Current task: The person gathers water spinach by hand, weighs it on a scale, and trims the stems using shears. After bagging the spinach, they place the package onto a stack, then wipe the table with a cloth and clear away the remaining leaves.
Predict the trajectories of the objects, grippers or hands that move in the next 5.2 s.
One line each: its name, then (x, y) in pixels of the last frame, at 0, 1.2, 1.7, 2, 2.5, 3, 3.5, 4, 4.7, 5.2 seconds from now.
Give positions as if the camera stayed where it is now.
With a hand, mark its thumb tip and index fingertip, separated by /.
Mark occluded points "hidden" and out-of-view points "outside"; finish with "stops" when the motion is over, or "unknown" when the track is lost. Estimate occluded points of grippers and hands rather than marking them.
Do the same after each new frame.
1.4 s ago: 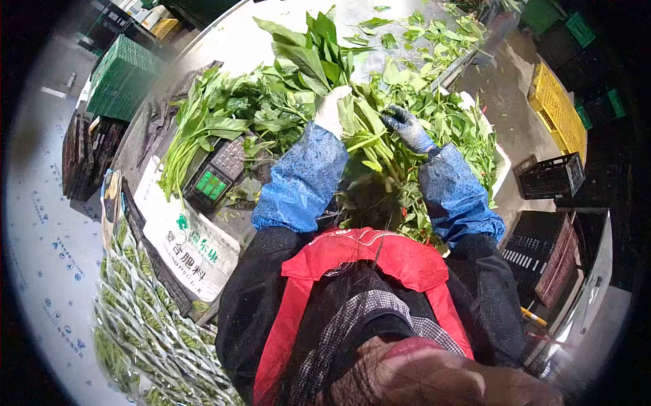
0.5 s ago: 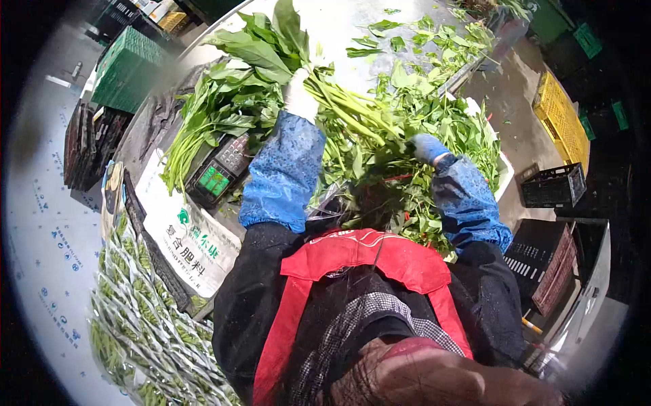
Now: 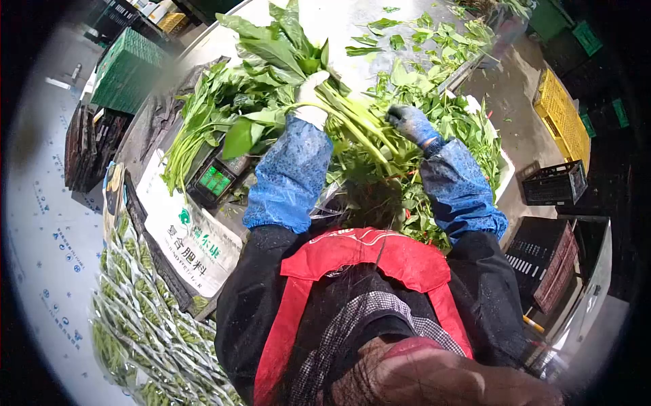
bunch of water spinach: (315, 86) (311, 87) (308, 85) (285, 78) (293, 72) (299, 71) (295, 73) (297, 82) (185, 88) (200, 103)
left hand: (325, 72)/(333, 68) (328, 72)/(338, 66) (310, 70)/(322, 71) (284, 61)/(287, 65) (294, 51)/(295, 59) (289, 50)/(291, 60) (290, 66)/(304, 51) (290, 82)/(314, 58) (193, 73)/(194, 73) (199, 120)/(179, 100)
right hand: (387, 118)/(389, 114) (356, 127)/(363, 78) (380, 137)/(379, 129) (421, 134)/(423, 126) (395, 105)/(392, 104) (377, 111)/(375, 101) (392, 120)/(376, 95) (378, 139)/(389, 91) (402, 151)/(405, 137) (368, 167)/(367, 151)

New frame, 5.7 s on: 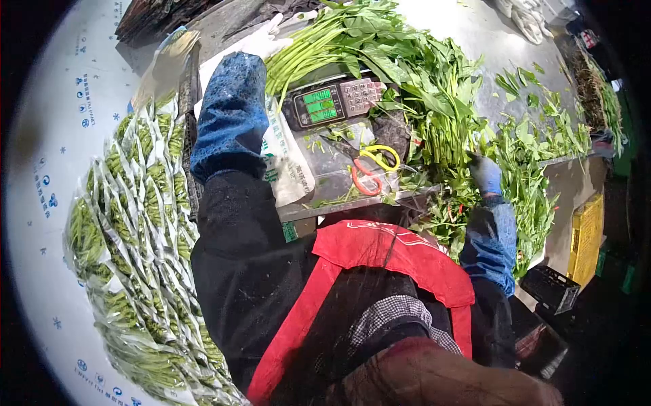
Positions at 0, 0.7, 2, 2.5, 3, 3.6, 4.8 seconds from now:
single water spinach stalk: hidden hidden hidden hidden (470, 147) (497, 149) (443, 67)
left hand: (290, 43)/(280, 17) (287, 57)/(286, 41) (453, 130)/(458, 129) (466, 145)/(471, 147) (453, 122)/(454, 119) (501, 142)/(499, 147) (442, 76)/(445, 66)
right hand: (463, 159)/(471, 151) (443, 132)/(446, 125) (487, 153)/(480, 147) (482, 155)/(476, 149) (465, 137)/(475, 132) (485, 175)/(489, 167) (507, 174)/(512, 160)

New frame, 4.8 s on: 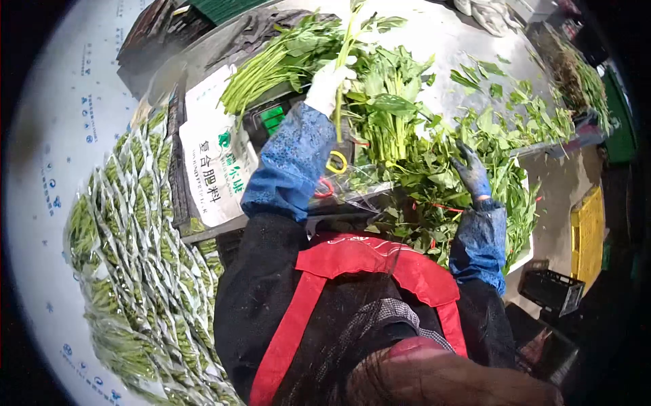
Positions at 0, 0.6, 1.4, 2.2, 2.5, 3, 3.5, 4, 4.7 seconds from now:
bunch of water spinach: (280, 61) (280, 61) (265, 71) (210, 155) (205, 155) (203, 137) (203, 143) hidden hidden
white printed sack sheet: (219, 152) (219, 152) (219, 152) (219, 152) (214, 176) (199, 162) (195, 157) (254, 215) (241, 219)
single water spinach stalk: (343, 63) (238, 80) hidden hidden hidden hidden hidden hidden hidden
clear plastic bag: hidden hidden hidden hidden hidden (146, 171) (146, 171) (169, 178) (166, 175)
left hand: (348, 72)/(354, 63) (241, 82)/(230, 54) (243, 87)/(242, 77) (197, 181)/(184, 185) (190, 171)/(193, 172) (219, 183)/(214, 170) (230, 192)/(230, 185) (228, 186)/(227, 179) (226, 183)/(223, 181)
right hand: (452, 159)/(458, 144) (332, 157)/(331, 147) (254, 80)/(270, 71) (246, 156)/(257, 143) (228, 151)/(234, 148) (212, 154)/(197, 156) (205, 148)/(187, 148) (280, 225)/(267, 198) (265, 237)/(257, 212)

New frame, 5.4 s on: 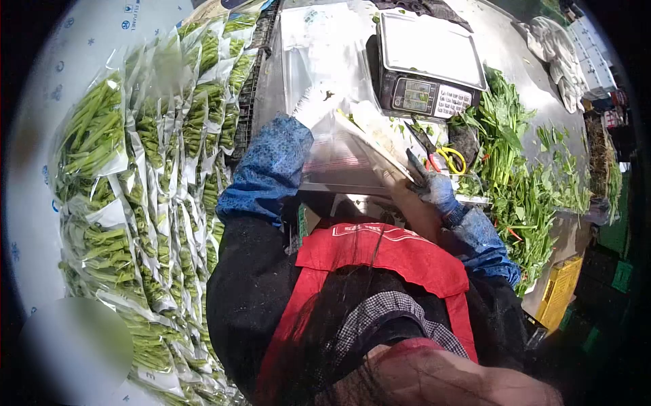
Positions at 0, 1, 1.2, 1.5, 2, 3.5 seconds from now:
bunch of water spinach: hidden (326, 106) (324, 74) (371, 88) hidden (374, 165)
white printed sack sheet: (397, 162) (345, 138) (331, 114) (392, 144) (348, 118) (422, 125)
clear plastic bag: (328, 81) (332, 164) (327, 128) (377, 140) (344, 116) (374, 130)
left hand: (343, 100)/(341, 98) (255, 86)/(270, 80) (219, 44)/(230, 45) (268, 11)/(273, 11) outside (306, 27)/(304, 1)
right hand: (409, 186)/(413, 158) (382, 61)/(364, 46) (427, 1)/outside (434, 54)/(412, 31) outside (455, 81)/(444, 67)

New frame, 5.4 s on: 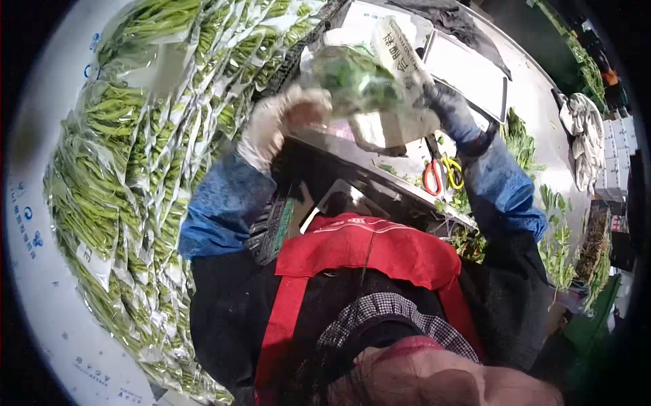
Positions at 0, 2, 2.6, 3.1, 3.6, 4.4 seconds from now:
bunch of water spinach: (351, 81) (79, 271) hidden hidden hidden hidden
white printed sack sheet: (402, 86) (373, 91) (371, 87) (375, 89) (381, 87) (381, 87)
clear plastic bag: (348, 83) (79, 271) hidden hidden hidden hidden
bunch of water spinach: hidden hidden (507, 181) (507, 181) (517, 184) (549, 220)
left hand: (298, 89)/(318, 95) (93, 296)/(90, 300) (339, 91)/(345, 72) (365, 112)/(368, 97) (461, 144)/(468, 120) (523, 206)/(528, 193)
right hand: (430, 94)/(421, 86) (406, 99)/(414, 82) (397, 125)/(401, 119) (493, 197)/(516, 206) (507, 205)/(510, 199) (519, 242)/(523, 237)

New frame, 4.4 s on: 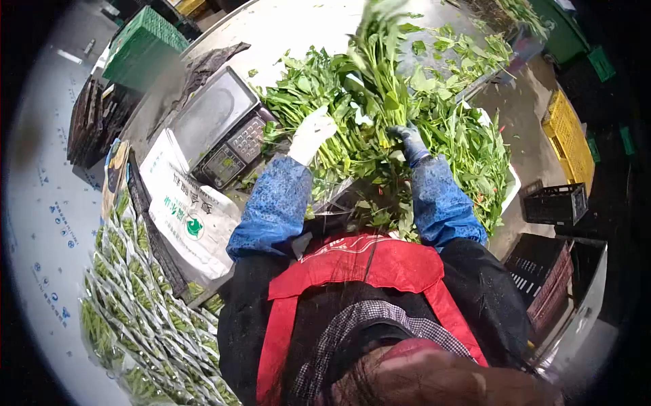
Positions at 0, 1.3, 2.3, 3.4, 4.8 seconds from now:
bunch of water spinach: (384, 76) (331, 84) (337, 79) (338, 65) (365, 76)
left hand: (333, 129)/(326, 110) (310, 62)/(330, 53) (346, 68)/(364, 66) (352, 50)/(360, 53) (378, 74)/(382, 72)
right hand: (391, 134)/(391, 122) (422, 156)/(422, 137) (401, 140)/(397, 126) (399, 134)/(427, 91) (412, 105)/(408, 100)

